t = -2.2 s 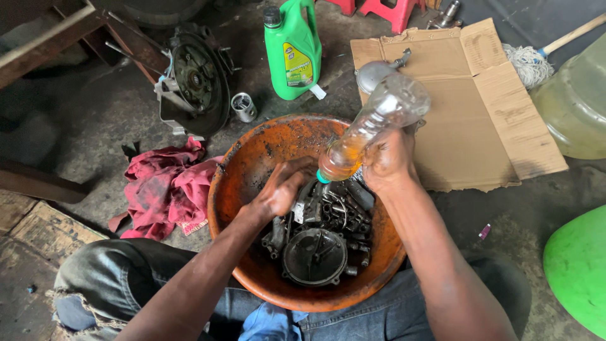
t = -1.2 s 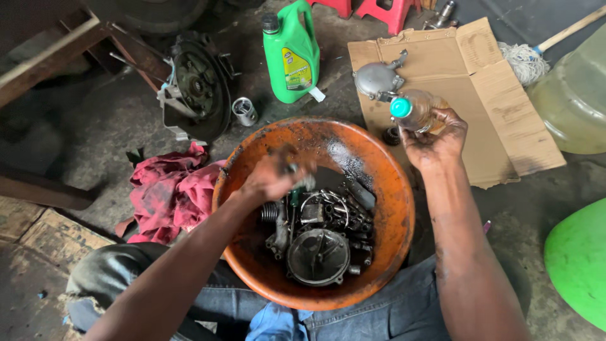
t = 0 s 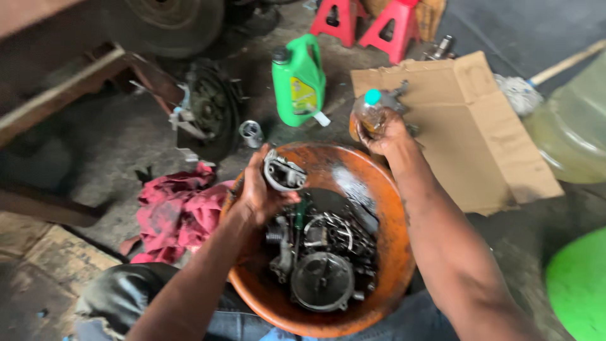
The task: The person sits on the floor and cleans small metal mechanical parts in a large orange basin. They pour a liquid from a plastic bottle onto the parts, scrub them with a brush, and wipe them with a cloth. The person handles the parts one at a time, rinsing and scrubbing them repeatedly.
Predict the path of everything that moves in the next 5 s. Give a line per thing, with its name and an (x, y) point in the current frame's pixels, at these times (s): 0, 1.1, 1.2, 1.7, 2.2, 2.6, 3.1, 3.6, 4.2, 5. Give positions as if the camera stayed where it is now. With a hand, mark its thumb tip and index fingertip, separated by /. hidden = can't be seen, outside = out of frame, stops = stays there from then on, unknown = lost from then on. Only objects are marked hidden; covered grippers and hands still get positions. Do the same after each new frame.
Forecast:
clear plastic bottle with teal cap: (371, 116) (343, 118) stops
small half-round metal cover: (284, 172) (293, 202) (302, 204) (427, 168) (429, 157) stops
curved metal pipe with flange: (283, 253) (283, 253) (283, 253) (283, 253) (283, 253) (283, 253) (274, 236) (278, 245) (275, 235) (277, 215)
small grey scrubbing pad: hidden hidden hidden hidden hidden hidden (303, 215) (322, 193) (328, 194) (333, 194)
left hand: (264, 145)/(296, 162) (314, 202)/(292, 176) (325, 205)/(304, 173) (451, 181)/(447, 144) (397, 150)/(405, 144) (307, 201)/(300, 186) (268, 232)/(271, 198) (284, 230)/(268, 201) (287, 220)/(267, 196) (282, 202)/(285, 196)
right hand: (372, 104)/(358, 108) (489, 129)/(480, 126) (493, 132)/(488, 134) (489, 148)/(484, 150) (465, 138)/(465, 137) (339, 193)/(338, 181) (316, 227)/(312, 215) (328, 192)/(324, 188) (335, 203)/(332, 191) (341, 204)/(340, 196)

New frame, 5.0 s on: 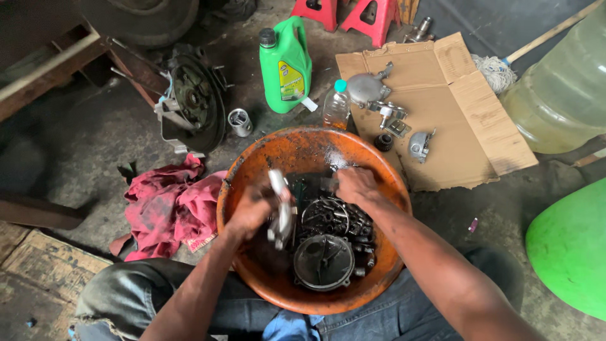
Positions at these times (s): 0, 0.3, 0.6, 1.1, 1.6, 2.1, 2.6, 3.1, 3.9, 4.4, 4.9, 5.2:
curved metal pipe with flange: (282, 208) (276, 200) (282, 194) (272, 189) (269, 177) (270, 174) (277, 175) (264, 180) (260, 183) (261, 179) stops
small grey scrubbing pad: (329, 185) (329, 188) (329, 187) (308, 173) (290, 190) (286, 200) (284, 192) (315, 168) (286, 198) (285, 199) (287, 200) (286, 204)
left hand: (285, 195)/(287, 189) (263, 172)/(282, 178) (262, 167)/(287, 175) (251, 169)/(283, 170) (252, 165)/(280, 172) (253, 170)/(284, 173) (259, 172)/(286, 174) (246, 170)/(280, 176) (260, 188)/(282, 180) stops
right hand: (339, 193)/(336, 186) (341, 194)/(338, 186) (343, 193)/(338, 185) (308, 187)/(312, 181) (288, 209)/(290, 204) (286, 208)/(290, 200) (283, 205)/(283, 196) (318, 175)/(320, 167) (298, 207)/(277, 197) (299, 207)/(279, 198) (301, 213)/(284, 200) (300, 213)/(281, 203)

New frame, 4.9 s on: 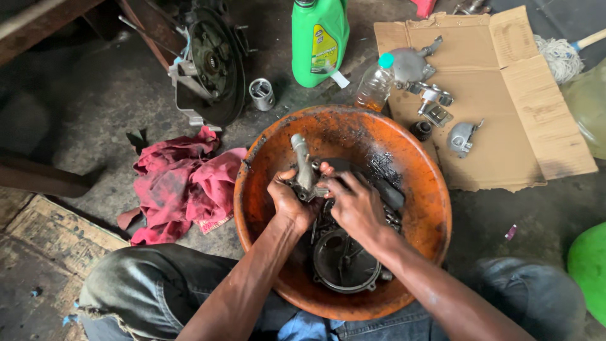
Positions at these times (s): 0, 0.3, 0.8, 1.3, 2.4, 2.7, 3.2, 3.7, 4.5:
curved metal pipe with flange: (304, 169) (305, 169) (307, 172) (306, 176) (309, 175) (311, 170) (323, 171) (324, 170) (314, 171)
small grey scrubbing pad: (321, 190) (320, 195) (346, 167) (307, 195) (311, 201) (315, 192) (319, 195) (317, 199) (350, 169)
left hand: (290, 171)/(317, 162) (291, 171)/(318, 163) (291, 166)/(318, 159) (294, 172)/(311, 166) (298, 172)/(316, 170) (301, 174)/(315, 176) (309, 176)/(320, 183) (311, 175)/(322, 181) (288, 162)/(323, 171)
right hand: (336, 207)/(318, 190) (335, 207)/(315, 194) (362, 175)/(351, 165) (331, 204)/(312, 189) (335, 206)/(316, 193) (332, 197)/(319, 184) (334, 203)/(315, 186) (337, 200)/(317, 184) (362, 175)/(351, 163)

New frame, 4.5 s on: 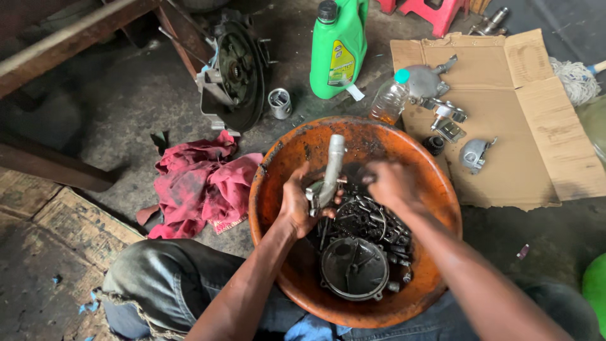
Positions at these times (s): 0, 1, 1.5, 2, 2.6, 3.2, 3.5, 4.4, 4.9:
curved metal pipe with flange: (330, 175) (336, 208) (346, 188) (342, 181) (337, 201) (352, 185) (348, 188) (342, 200) (340, 196)
small grey scrubbing pad: (365, 176) (344, 201) (337, 204) (335, 202) (354, 183) (374, 164) (385, 152) hidden hidden
left hand: (306, 164)/(339, 175) (321, 164)/(343, 187) (318, 163)/(347, 194) (318, 162)/(344, 188) (324, 169)/(333, 186) (342, 214)/(344, 190) (338, 209)/(337, 180) (336, 208)/(337, 186) (339, 203)/(338, 185)
right hand: (376, 183)/(367, 170) (361, 204)/(335, 197) (356, 205)/(338, 191) (358, 208)/(342, 192) (359, 199)/(343, 185) (375, 195)/(369, 184) (390, 160)/(381, 149) (366, 199)/(345, 190) (366, 189)/(347, 184)

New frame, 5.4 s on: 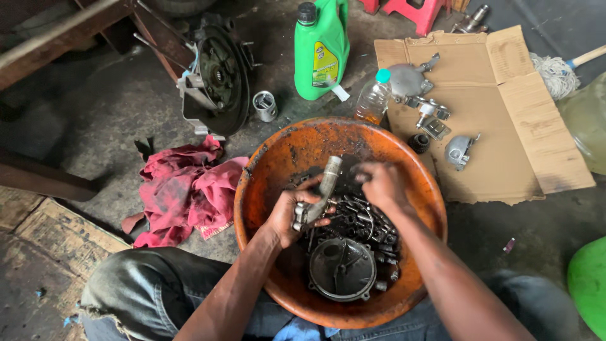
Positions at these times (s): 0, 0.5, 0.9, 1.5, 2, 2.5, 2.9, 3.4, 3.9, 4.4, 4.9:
curved metal pipe with flange: (322, 192) (322, 204) (321, 200) (313, 189) (311, 186) (314, 177) (315, 179) (311, 181) (316, 199) (316, 202) (305, 183)
small grey scrubbing pad: (360, 175) (356, 167) (352, 160) (329, 202) (324, 197) (329, 197) (360, 166) (351, 171) (324, 190) (326, 192) (363, 162)
left hand: (316, 197)/(325, 177) (322, 212)/(329, 179) (302, 194)/(330, 178) (300, 183)/(319, 180) (298, 187)/(312, 173) (306, 186)/(312, 170) (298, 175)/(313, 172) (299, 169)/(315, 182) (316, 189)/(328, 197) (314, 183)/(331, 196) (289, 175)/(317, 178)
right hand: (368, 182)/(354, 168) (354, 188)/(330, 181) (364, 170)/(352, 155) (346, 207)/(324, 194) (347, 197)/(330, 188) (346, 201)/(333, 190) (366, 173)/(360, 157) (355, 175)/(349, 161) (329, 199)/(319, 178) (331, 204)/(324, 183) (367, 170)/(372, 151)

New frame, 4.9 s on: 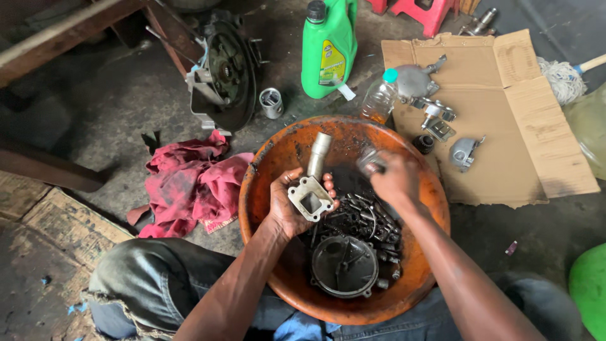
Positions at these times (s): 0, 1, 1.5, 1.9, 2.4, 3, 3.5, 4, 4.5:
curved metal pipe with flange: (313, 180) (323, 177) (318, 181) (327, 180) (307, 175) (308, 177) (310, 175) (323, 180) (330, 181)
small grey scrubbing pad: (370, 162) (308, 192) (309, 219) (309, 195) (323, 210) (317, 207) (314, 210) (314, 197) (322, 203)
left hand: (298, 171)/(325, 175) (305, 177)/(329, 182) (307, 176)/(328, 183) (311, 178)/(324, 187) (295, 170)/(318, 176) (295, 172)/(315, 177) (301, 169)/(316, 177) (308, 174)/(318, 181) (317, 179)/(331, 187)
right hand: (374, 171)/(380, 152) (309, 199)/(311, 189) (307, 217)/(308, 205) (311, 206)/(312, 195) (320, 205)/(321, 195) (315, 214)/(316, 201) (312, 218)/(312, 203) (310, 210)/(314, 199) (318, 211)/(321, 200)

